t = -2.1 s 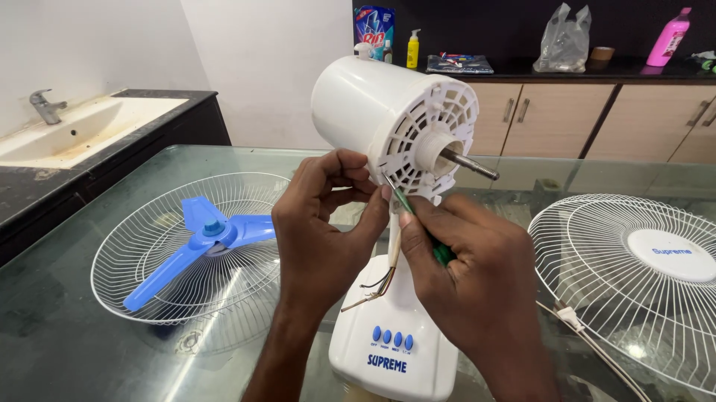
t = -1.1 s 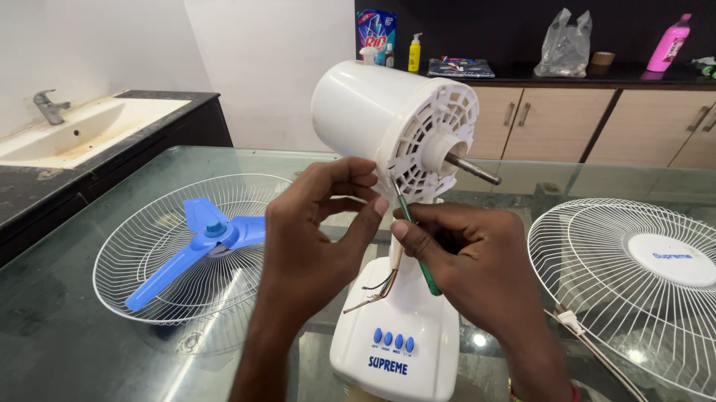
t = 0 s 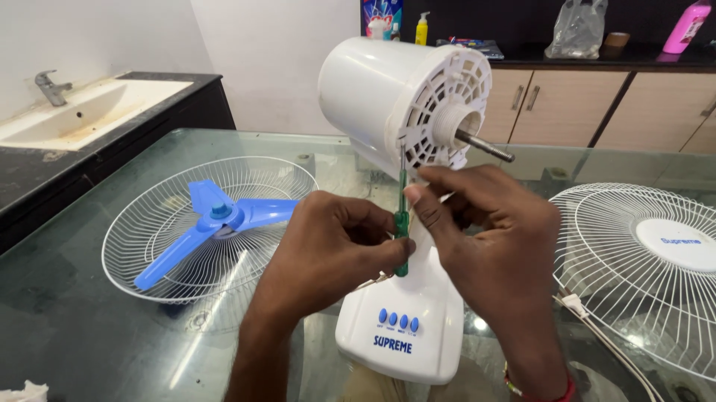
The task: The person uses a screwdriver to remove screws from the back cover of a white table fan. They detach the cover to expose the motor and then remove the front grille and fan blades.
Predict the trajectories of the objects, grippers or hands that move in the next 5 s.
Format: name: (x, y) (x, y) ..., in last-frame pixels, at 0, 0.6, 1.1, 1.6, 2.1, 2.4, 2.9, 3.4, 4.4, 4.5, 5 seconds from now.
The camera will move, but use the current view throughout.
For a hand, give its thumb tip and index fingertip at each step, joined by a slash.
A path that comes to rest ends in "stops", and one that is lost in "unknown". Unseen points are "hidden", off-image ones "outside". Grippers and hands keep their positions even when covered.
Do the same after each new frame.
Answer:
green screwdriver: (402, 214) (411, 228) (396, 215) (374, 201) (359, 207) (355, 205) (363, 210) (368, 205) (373, 207) (374, 208) (378, 210)
white table fan body with motor head: (403, 109) (403, 109) (421, 112) (420, 110) (414, 108) (414, 108) (413, 104) stops
left hand: (405, 249)/(399, 244) (423, 256)/(418, 253) (403, 234)/(403, 241) (377, 209)/(379, 228) (359, 217)/(370, 200) (353, 214)/(372, 198) (373, 211)/(374, 201) (376, 205)/(380, 194) (385, 209)/(383, 204) (383, 209)/(384, 204) (390, 213)/(385, 200)
right hand: (413, 195)/(423, 169) (437, 185)/(449, 150) (443, 154)/(444, 136) (405, 156)/(411, 106) (400, 161)/(409, 93) (385, 151)/(405, 94) (396, 155)/(401, 85) (395, 153)/(394, 86) (408, 150)/(395, 86) (408, 151)/(394, 87) (380, 157)/(395, 87)

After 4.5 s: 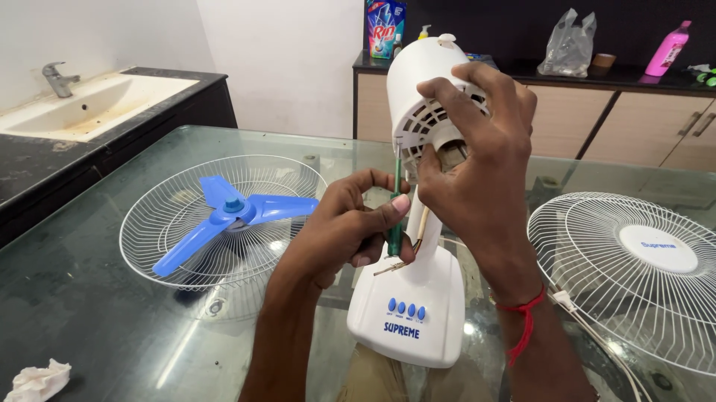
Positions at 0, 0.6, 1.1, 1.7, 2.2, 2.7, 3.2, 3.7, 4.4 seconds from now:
green screwdriver: (397, 197) (397, 200) (400, 226) (400, 222) (394, 203) (338, 180) (367, 175) (393, 170) (395, 155)
white table fan body with motor head: (440, 105) (438, 104) (441, 104) (440, 103) (440, 102) (440, 105) (423, 113) (415, 118) (415, 116)
left hand: (407, 197)/(405, 194) (409, 203)/(403, 192) (394, 212)/(406, 169) (388, 217)/(403, 170) (397, 212)/(404, 187) (337, 195)/(338, 179) (365, 188)/(373, 164) (381, 191)/(407, 148) (381, 173)/(395, 144)
right hand: (429, 148)/(423, 92) (405, 152)/(425, 91) (401, 140)/(429, 90) (403, 140)/(438, 89) (409, 140)/(446, 95) (415, 145)/(452, 104) (453, 153)/(480, 94) (479, 152)/(492, 91) (480, 153)/(491, 91)

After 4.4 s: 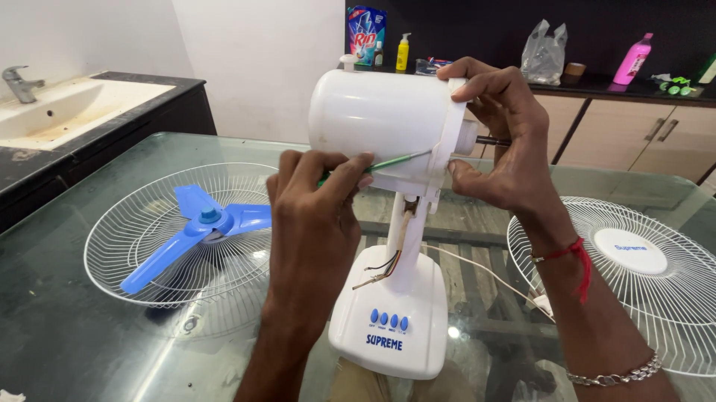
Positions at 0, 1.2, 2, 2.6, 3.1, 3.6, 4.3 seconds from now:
green screwdriver: (371, 169) (371, 165) (383, 166) (373, 170) (377, 165) (385, 183) (375, 170)
left hand: (358, 187)/(371, 158) (360, 179)/(371, 152) (376, 172)/(388, 150) (361, 182)/(373, 166) (368, 170)/(379, 153) (363, 200)/(375, 181) (371, 173)/(379, 159)

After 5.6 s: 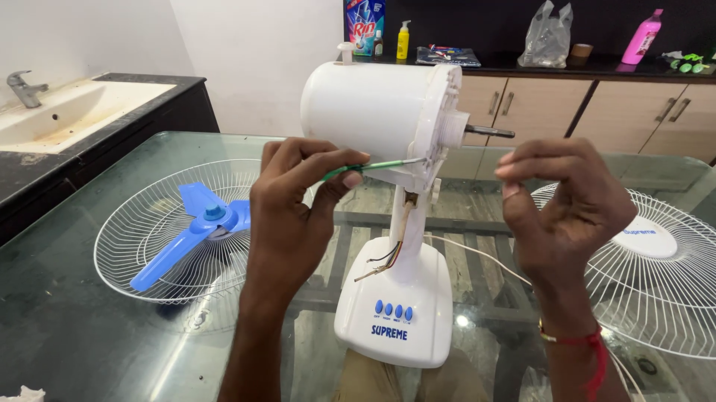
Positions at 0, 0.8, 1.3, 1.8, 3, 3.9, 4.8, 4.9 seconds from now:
green screwdriver: (358, 169) (432, 211) (443, 201) (456, 213) (473, 210) (447, 211) (452, 215) (446, 217)
white table fan body with motor head: (380, 123) (380, 123) (378, 130) (376, 129) (373, 125) stops
left hand: (359, 177)/(362, 153) (425, 226)/(426, 199) (406, 204)/(400, 186) (414, 203)/(410, 185) (416, 197)/(405, 186) (410, 198)/(400, 187) (412, 204)/(402, 189) (411, 205)/(403, 191)
right hand: (514, 180)/(508, 176) (455, 214)/(457, 199) (445, 211)/(431, 196) (452, 221)/(454, 204) (456, 206)/(453, 194) (435, 207)/(436, 199) (442, 211)/(439, 202) (438, 210)/(439, 204)

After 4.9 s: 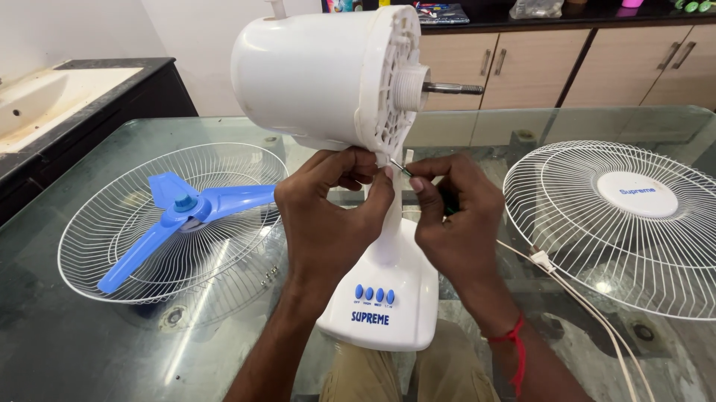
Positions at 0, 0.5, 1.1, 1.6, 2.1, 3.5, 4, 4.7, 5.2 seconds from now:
green screwdriver: (426, 185) (426, 184) (407, 185) (408, 185) (399, 186) (377, 204) (395, 212) (370, 208) (341, 210)
white table fan body with motor head: (326, 84) (326, 84) (322, 81) (323, 80) (320, 79) (334, 85) (334, 85) (353, 82) (387, 78)
left hand: (384, 175)/(374, 160) (388, 172)/(374, 160) (384, 171)/(370, 159) (386, 165)/(374, 157) (381, 179)/(369, 158) (371, 221)/(366, 206) (404, 233)/(387, 219) (378, 236)/(356, 213) (350, 234)/(344, 212)
right hand: (418, 178)/(419, 172) (418, 174)/(419, 176) (405, 180)/(406, 164) (406, 183)/(404, 153) (399, 189)/(397, 154) (390, 211)/(387, 178) (422, 175)/(458, 108) (398, 156)/(429, 117) (392, 153)/(438, 116)

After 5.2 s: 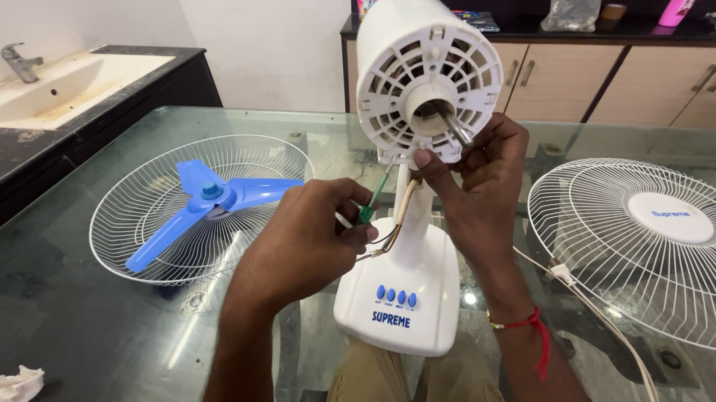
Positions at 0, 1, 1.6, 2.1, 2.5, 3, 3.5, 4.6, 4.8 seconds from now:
green screwdriver: (367, 210) (381, 220) (383, 211) (385, 211) (382, 211) (383, 209) (380, 204) stops
left hand: (374, 234)/(369, 212) (389, 237)/(384, 234) (400, 224)/(397, 224) (401, 230)/(394, 220) (397, 229)/(392, 218) (398, 227)/(393, 217) (392, 224)/(388, 211) (398, 222)/(385, 202) (394, 220)/(385, 198)
right hand: (423, 156)/(472, 122) (394, 168)/(511, 90) (397, 128)/(441, 92) (395, 130)/(435, 92) (405, 122)/(444, 76) (405, 123)/(441, 76) (414, 121)/(447, 67) (394, 152)/(458, 86) (394, 150)/(456, 89)

